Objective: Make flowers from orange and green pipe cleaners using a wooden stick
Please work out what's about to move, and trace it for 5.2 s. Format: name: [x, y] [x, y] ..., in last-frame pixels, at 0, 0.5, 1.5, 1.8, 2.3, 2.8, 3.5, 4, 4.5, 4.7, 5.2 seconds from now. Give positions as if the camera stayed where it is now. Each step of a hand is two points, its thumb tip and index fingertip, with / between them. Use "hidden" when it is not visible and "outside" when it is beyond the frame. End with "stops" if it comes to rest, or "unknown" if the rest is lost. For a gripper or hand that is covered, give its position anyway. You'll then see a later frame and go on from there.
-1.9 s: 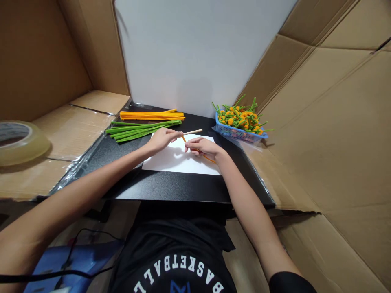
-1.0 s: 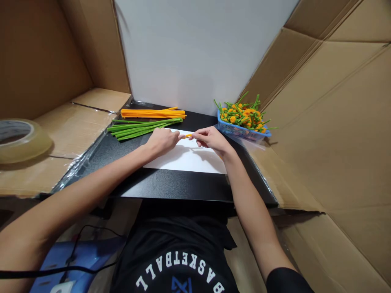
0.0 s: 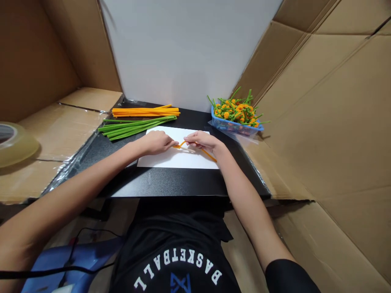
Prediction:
wooden stick: [183, 149] [177, 135] [182, 127] [184, 146] [180, 127] [177, 127] [179, 122] [181, 141] [185, 124] [186, 134] [180, 127]
orange pipe cleaner: [185, 143] [183, 137] [182, 129] [183, 145] [177, 127] [175, 127] [177, 123] [178, 140] [182, 126] [181, 136] [180, 127]
left hand: [178, 143]/[169, 149] [174, 135]/[166, 138] [176, 122]/[167, 137] [177, 140]/[165, 148] [172, 121]/[162, 136] [168, 124]/[161, 131] [169, 121]/[162, 129] [175, 137]/[164, 144] [177, 121]/[167, 136] [180, 132]/[163, 142] [175, 125]/[166, 135]
right hand: [182, 139]/[188, 145] [180, 136]/[179, 142] [182, 136]/[182, 141] [182, 138]/[191, 143] [181, 132]/[185, 136] [178, 131]/[183, 140] [182, 126]/[185, 135] [185, 136]/[193, 142] [188, 117]/[192, 127] [186, 126]/[194, 136] [184, 123]/[184, 135]

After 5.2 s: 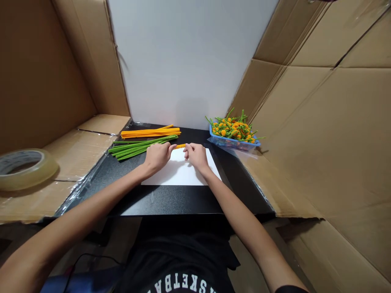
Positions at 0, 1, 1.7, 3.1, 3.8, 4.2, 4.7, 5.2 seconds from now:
wooden stick: [180, 146] [187, 153] [189, 143] [184, 148] [181, 146] [178, 144] [180, 144] [181, 147]
orange pipe cleaner: [180, 146] [184, 155] [189, 143] [181, 151] [176, 152] [173, 150] [174, 149] [175, 152]
left hand: [176, 145]/[168, 153] [185, 154]/[178, 168] [179, 152]/[174, 153] [176, 157]/[173, 160] [176, 156]/[175, 157] [174, 153]/[172, 156] [175, 151]/[175, 155] [177, 153]/[177, 154]
right hand: [184, 143]/[184, 153] [191, 144]/[194, 148] [200, 131]/[203, 135] [184, 142]/[183, 145] [178, 144]/[174, 150] [174, 145]/[170, 150] [176, 145]/[171, 149] [177, 145]/[174, 151]

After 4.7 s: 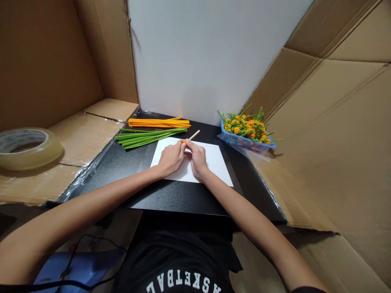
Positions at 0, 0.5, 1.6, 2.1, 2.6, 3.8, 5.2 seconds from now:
wooden stick: [191, 138] [192, 141] [197, 155] [195, 150] [195, 148] [198, 146] [193, 147]
orange pipe cleaner: [183, 142] [185, 146] [189, 154] [188, 150] [184, 147] stops
left hand: [185, 144]/[183, 149] [186, 146]/[185, 148] [187, 157]/[182, 157] [186, 154]/[182, 153] [181, 152]/[182, 148] [186, 144]/[184, 144] [186, 147]/[181, 149]
right hand: [187, 138]/[181, 142] [188, 138]/[184, 144] [192, 157]/[192, 153] [191, 151]/[191, 149] [191, 148]/[190, 153] [192, 145]/[190, 149] [193, 142]/[195, 152]

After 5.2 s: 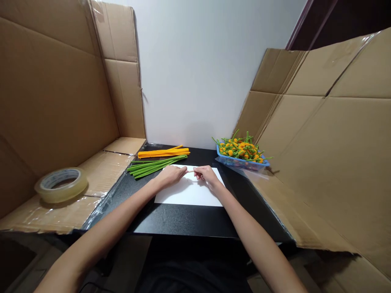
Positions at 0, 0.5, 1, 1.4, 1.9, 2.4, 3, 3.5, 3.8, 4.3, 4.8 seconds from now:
wooden stick: [191, 172] [193, 170] [202, 166] stops
orange pipe cleaner: [185, 171] [183, 171] [182, 171] [176, 178] [176, 178] [176, 178] [176, 178] [176, 178] [176, 178] [184, 167] [184, 170]
green pipe cleaner: hidden hidden hidden hidden hidden hidden [173, 133] [206, 143] [214, 150] stops
left hand: [187, 172]/[183, 174] [185, 171]/[181, 174] [183, 173]/[181, 173] [168, 155]/[169, 155] [162, 159]/[163, 160] [158, 156]/[160, 157] [169, 140]/[169, 139] [203, 151]/[198, 149] [191, 155]/[188, 156] [191, 169]/[188, 168] [194, 166]/[192, 166]
right hand: [192, 167]/[195, 176] [202, 166]/[205, 172] [213, 163]/[214, 169] [213, 170]/[211, 170] [184, 158]/[181, 156] [177, 159]/[176, 160] [168, 164]/[167, 159] [181, 171]/[182, 172] [197, 159]/[196, 159] [205, 157]/[205, 157] [202, 158]/[201, 159]

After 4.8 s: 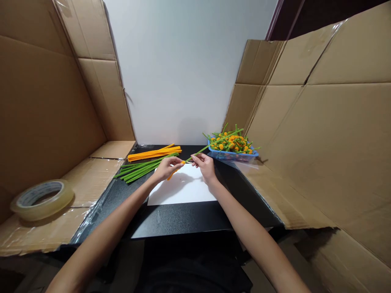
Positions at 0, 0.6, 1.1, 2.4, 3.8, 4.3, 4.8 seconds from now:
orange pipe cleaner: [175, 169] [184, 166] [186, 168] [182, 177] [181, 175] [182, 176] [188, 161]
green pipe cleaner: [203, 150] [209, 146] [204, 140] [194, 156] [189, 159] [188, 164] [205, 158]
left hand: [185, 164]/[183, 165] [187, 164]/[189, 170] [188, 162]/[189, 170] [190, 164]/[192, 173] [189, 160]/[186, 171] [190, 162]/[188, 171] [185, 163]/[182, 161]
right hand: [192, 155]/[192, 156] [190, 157]/[191, 159] [194, 155]/[193, 155] [190, 157]/[190, 161] [191, 157]/[190, 156] [190, 158]/[191, 158] [203, 158]/[207, 157]

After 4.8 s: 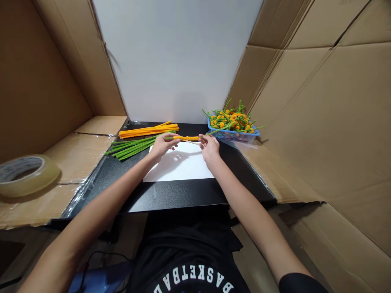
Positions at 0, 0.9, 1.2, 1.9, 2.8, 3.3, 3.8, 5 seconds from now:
orange pipe cleaner: [186, 138] [175, 150] [171, 150] [171, 153] [174, 147] stops
green pipe cleaner: [205, 136] [185, 150] [183, 151] [182, 153] [186, 151] [184, 150] [185, 152] [188, 148]
left hand: [182, 141]/[179, 139] [178, 136]/[179, 143] [173, 139]/[173, 146] [175, 143]/[174, 150] [182, 143]/[181, 142] [180, 139]/[178, 138] [183, 141]/[181, 141] [181, 142]/[180, 142]
right hand: [202, 136]/[207, 135] [193, 142]/[182, 131] [190, 144]/[181, 139] [187, 144]/[182, 144] [190, 143]/[187, 143] [186, 140]/[187, 140] [185, 141]/[183, 142] [191, 139]/[188, 138]

